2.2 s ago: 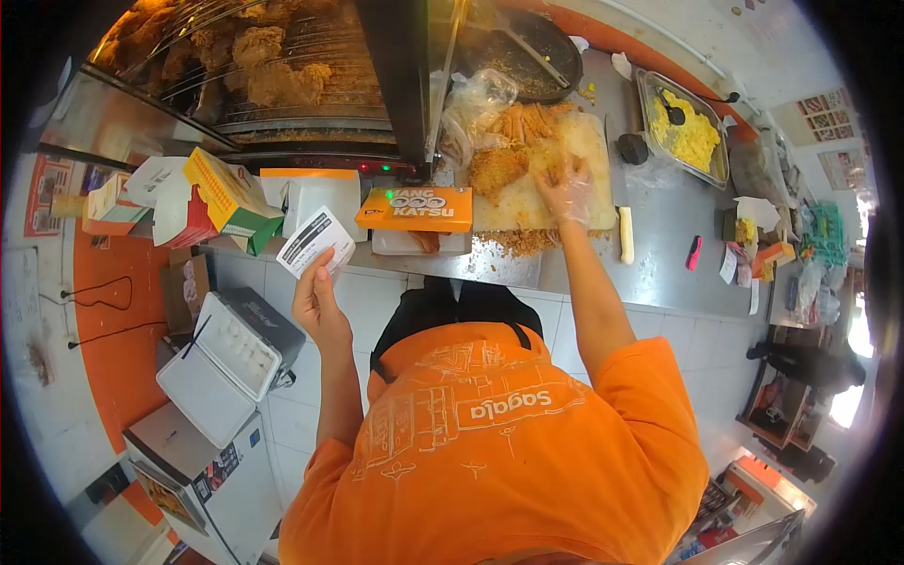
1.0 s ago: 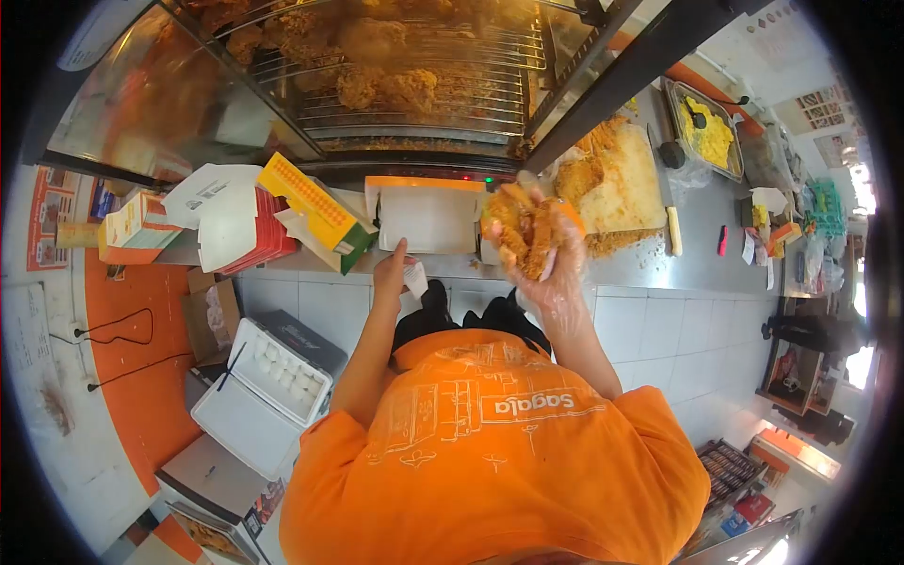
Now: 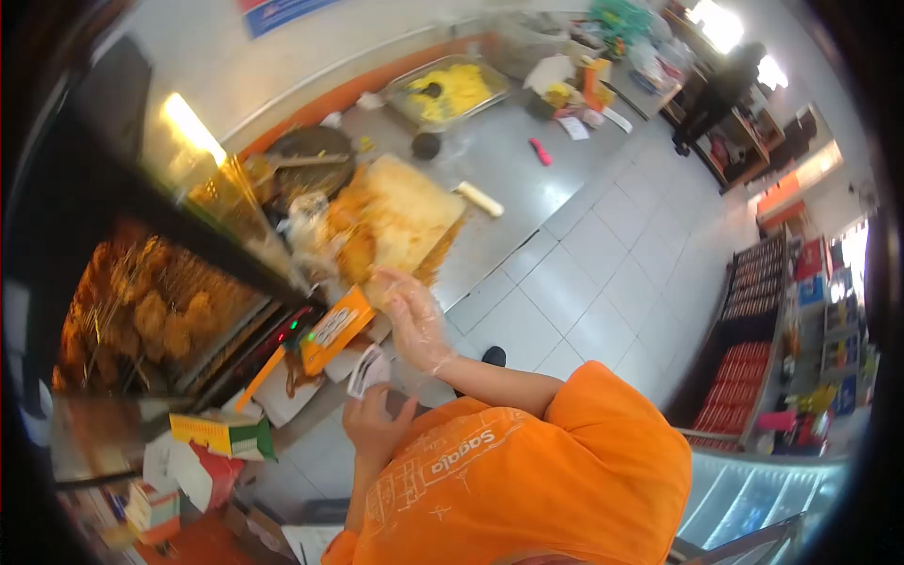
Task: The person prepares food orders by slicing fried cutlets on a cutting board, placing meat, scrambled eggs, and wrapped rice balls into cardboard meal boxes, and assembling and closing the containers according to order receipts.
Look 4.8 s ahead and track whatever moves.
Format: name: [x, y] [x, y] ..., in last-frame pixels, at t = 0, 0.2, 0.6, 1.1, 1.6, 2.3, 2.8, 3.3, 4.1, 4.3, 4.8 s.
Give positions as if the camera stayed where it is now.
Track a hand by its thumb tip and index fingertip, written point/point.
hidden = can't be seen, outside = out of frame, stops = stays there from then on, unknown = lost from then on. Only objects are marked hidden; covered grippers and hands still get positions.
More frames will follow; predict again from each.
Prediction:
short white order receipt: [367, 371] [508, 301] [596, 231] [516, 160] [502, 158] stops
rice ball in pink-printed wrapper: hidden [599, 117] [599, 117] [587, 113] [547, 90] [553, 92] [553, 92] [553, 92] [553, 92] [553, 92] hidden
pink highlighter: [540, 151] [540, 151] [540, 151] [540, 151] [540, 151] [534, 146] [540, 151] [595, 124] [575, 141] stops
red meal box with white interior: [552, 85] [552, 85] [552, 85] [552, 85] [552, 85] [552, 85] [552, 85] [552, 85] [552, 85] [556, 89] [554, 105]
left hand: [400, 394]/[390, 392] [524, 323]/[522, 319] [615, 248]/[609, 242] [525, 158]/[516, 145] [529, 145]/[520, 141] [547, 139]/[537, 136] [556, 143]/[545, 144] [600, 120]/[592, 119] [576, 121]/[567, 115] [572, 109]/[566, 104] [554, 102]/[538, 89]
right hand: [389, 302]/[377, 287] [542, 243]/[574, 205] [658, 192]/[646, 190] [589, 118]/[588, 104] [546, 90]/[546, 83] [582, 100]/[578, 95] [564, 95]/[554, 92] [598, 115]/[593, 111] [585, 128]/[579, 130] [584, 75]/[579, 62] [584, 106]/[574, 94]

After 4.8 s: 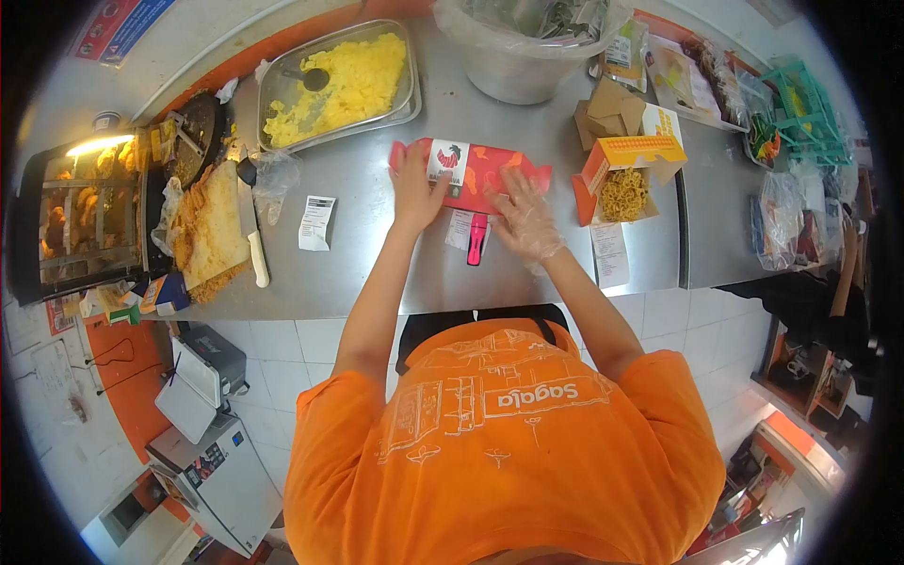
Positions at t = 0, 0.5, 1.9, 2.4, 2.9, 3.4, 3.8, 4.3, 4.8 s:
red meal box with white interior: [470, 174] [470, 177] [482, 181] [492, 168] stops
yellow and white noodle box: [626, 179] [626, 179] [626, 179] [623, 179] [616, 180] [614, 181] [624, 185] [624, 194] [613, 203]
left hand: [446, 177]/[422, 143] [432, 158]/[415, 148] [470, 221]/[482, 180] [586, 225]/[578, 199] [575, 208]/[560, 183] [592, 259]/[593, 248] [589, 163]/[582, 134] [578, 186]/[587, 158] [570, 228]/[587, 208]
right hand: [499, 217]/[493, 184] [515, 168]/[528, 149] [508, 223]/[511, 184] [612, 216]/[616, 214] [655, 196]/[647, 195] [664, 199]/[658, 196] [664, 180]/[670, 159] [665, 190]/[665, 164] [649, 203]/[643, 183]

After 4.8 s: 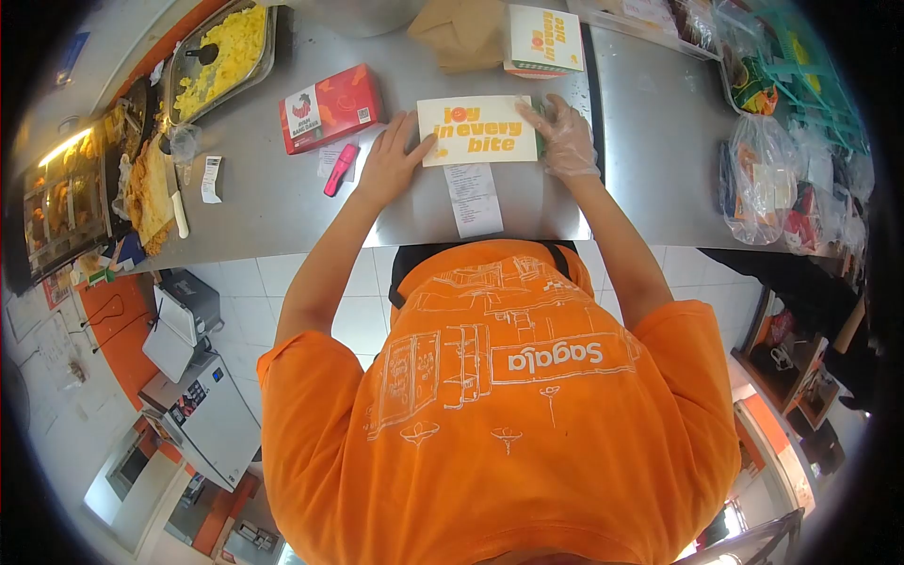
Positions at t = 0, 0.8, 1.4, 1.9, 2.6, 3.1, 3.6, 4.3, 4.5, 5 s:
short white order receipt: [212, 179] [212, 179] [212, 179] [212, 179] [212, 179] [212, 179] [212, 179] [212, 179] [212, 179] [124, 245]
yellow and white noodle box: [479, 130] [483, 128] [482, 121] [479, 123] [494, 127] [555, 119] [549, 120] [549, 120] [549, 120] hidden
long white order receipt: [473, 199] [473, 199] [473, 199] [473, 199] [496, 200] [529, 190] [529, 190] [529, 190] [529, 190] hidden
left hand: [415, 163]/[429, 138] [465, 155]/[496, 115] [465, 152]/[496, 112] [482, 153]/[500, 116] [482, 169]/[475, 130] [519, 186]/[524, 149] [482, 228]/[474, 192] [263, 382]/[265, 381] [259, 378]/[262, 379] [171, 334]/[171, 331]
right hand: [544, 130]/[524, 104] [501, 184]/[493, 164] [494, 178]/[491, 157] [505, 185]/[495, 163] [569, 163]/[571, 149] [605, 152]/[609, 141] [523, 135]/[544, 106] [213, 288]/[212, 271] [202, 229]/[202, 214] [139, 254]/[133, 241]

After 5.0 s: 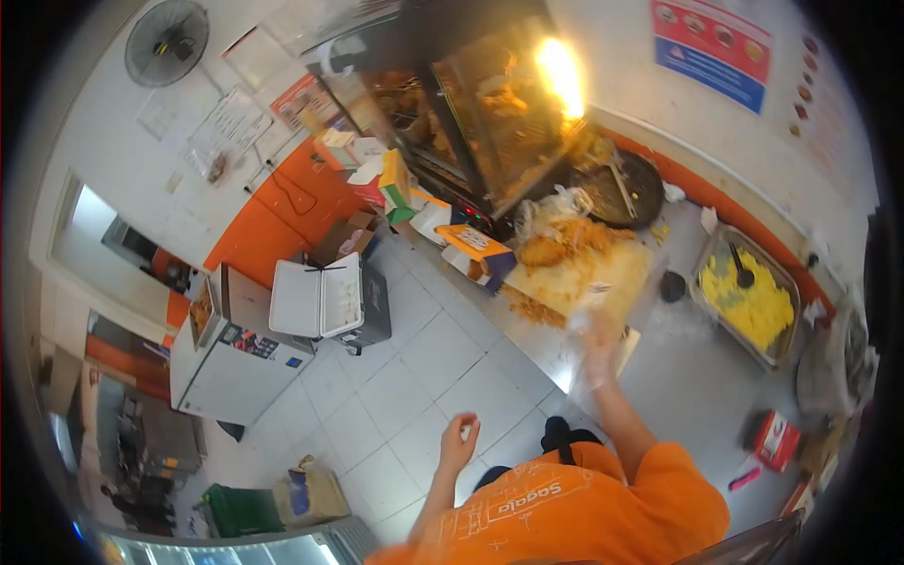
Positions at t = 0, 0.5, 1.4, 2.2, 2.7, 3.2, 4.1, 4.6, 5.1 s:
short white order receipt: [589, 304] [384, 288] [278, 251] [371, 268] [369, 272] [375, 279] [317, 286] [380, 432] [422, 419]
white wrapped rice ball: hidden hidden hidden [341, 314] [341, 308] [352, 291] [319, 285] [405, 206] [448, 214]
white wrapped rice ball: hidden hidden [360, 291] [360, 291] [360, 291] [361, 288] [323, 289] [404, 216] [441, 221]
left hand: [477, 422]/[474, 416] [400, 312]/[386, 287] [283, 259]/[274, 254] [340, 316]/[343, 313] [339, 309]/[341, 307] [358, 283]/[359, 287] [313, 275]/[326, 283] [402, 225]/[405, 208] [447, 213]/[455, 214]
right hand: [583, 334]/[591, 313] [418, 293]/[411, 289] [287, 253]/[287, 255] [365, 264]/[373, 265] [366, 268]/[371, 268] [371, 274]/[376, 276] [318, 289]/[322, 296] [382, 433]/[382, 444] [423, 423]/[424, 432]

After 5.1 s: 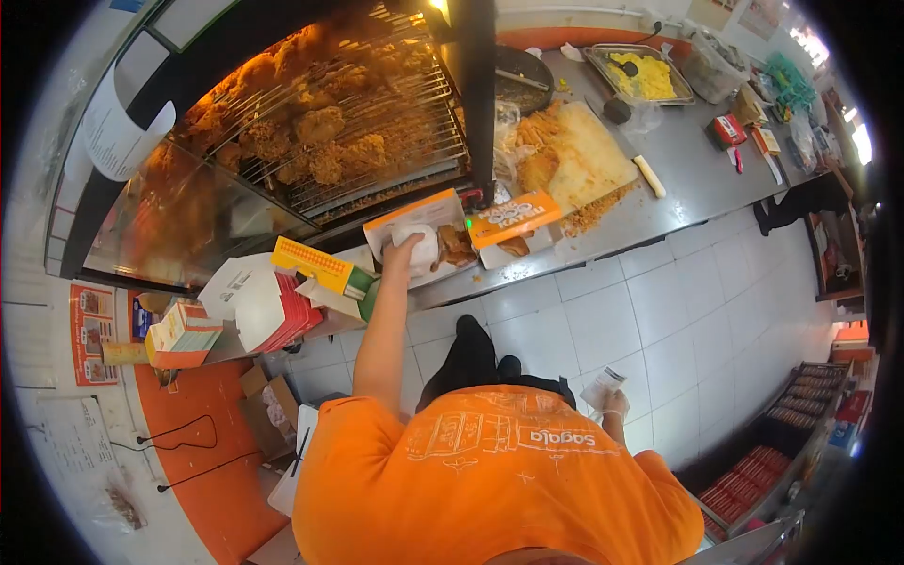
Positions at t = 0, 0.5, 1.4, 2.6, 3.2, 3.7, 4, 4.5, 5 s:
short white order receipt: [603, 388] [601, 340] [655, 291] [428, 284] [424, 294] [458, 287] [616, 230] [646, 150] [719, 146]
sliced fried cutlet portion: [453, 246] [453, 246] [453, 246] [453, 246] [460, 257] [504, 248] [634, 189] [669, 148] hidden
orange Mang Katsu box: [420, 240] [420, 240] [420, 240] [420, 240] [436, 250] [500, 241] [631, 181] [667, 136] [674, 130]
orange Mang Katsu box: [514, 230] [514, 230] [514, 230] [514, 230] [527, 232] [634, 231] [709, 214] [706, 157] [709, 136]
white wrapped rice ball: [411, 239] [412, 264] [412, 264] hidden [419, 264] [481, 259] [620, 188] [656, 139] hidden
white wrapped rice ball: [421, 250] [457, 279] [513, 242] [515, 240] [515, 251] [620, 237] [698, 215] [701, 163] hidden
left hand: [421, 234]/[416, 231] [465, 275]/[447, 262] [504, 223]/[489, 216] [431, 296]/[415, 285] [404, 274]/[401, 278] [461, 276]/[460, 276] [603, 194]/[601, 203] [651, 148]/[643, 157] [724, 154]/[715, 139]
right hand: [608, 388]/[609, 393] [604, 337]/[609, 347] [661, 288]/[664, 295] [577, 223]/[580, 214] [574, 231]/[577, 231] [671, 242]/[666, 248] [732, 234]/[727, 241] [728, 170]/[725, 172] [751, 99]/[746, 96]

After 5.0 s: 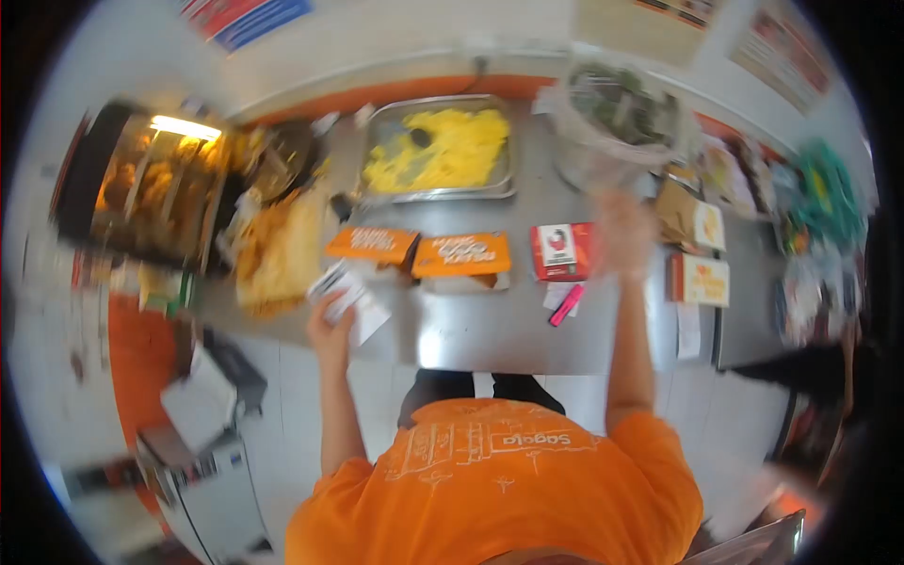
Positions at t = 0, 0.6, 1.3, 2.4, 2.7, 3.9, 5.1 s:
short white order receipt: [349, 301] [415, 326] [390, 314] [276, 195] [331, 158] [354, 158] [350, 192]
green sauce packets: hidden hidden [402, 308] hidden hidden hidden [341, 264]
black serving scoop: [420, 137] [420, 137] [420, 137] [401, 127] [412, 132] [423, 190] [421, 275]
left hand: [353, 314]/[340, 290] [447, 356]/[403, 297] [395, 313]/[401, 306] [296, 213]/[281, 199] [345, 184]/[329, 161] [367, 195]/[356, 163] [350, 220]/[354, 205]
right hand: [604, 209]/[606, 199] [626, 97]/[626, 91] [398, 284]/[402, 277] [377, 131]/[391, 123] [391, 130]/[400, 125] [401, 183]/[403, 169] [393, 281]/[399, 263]

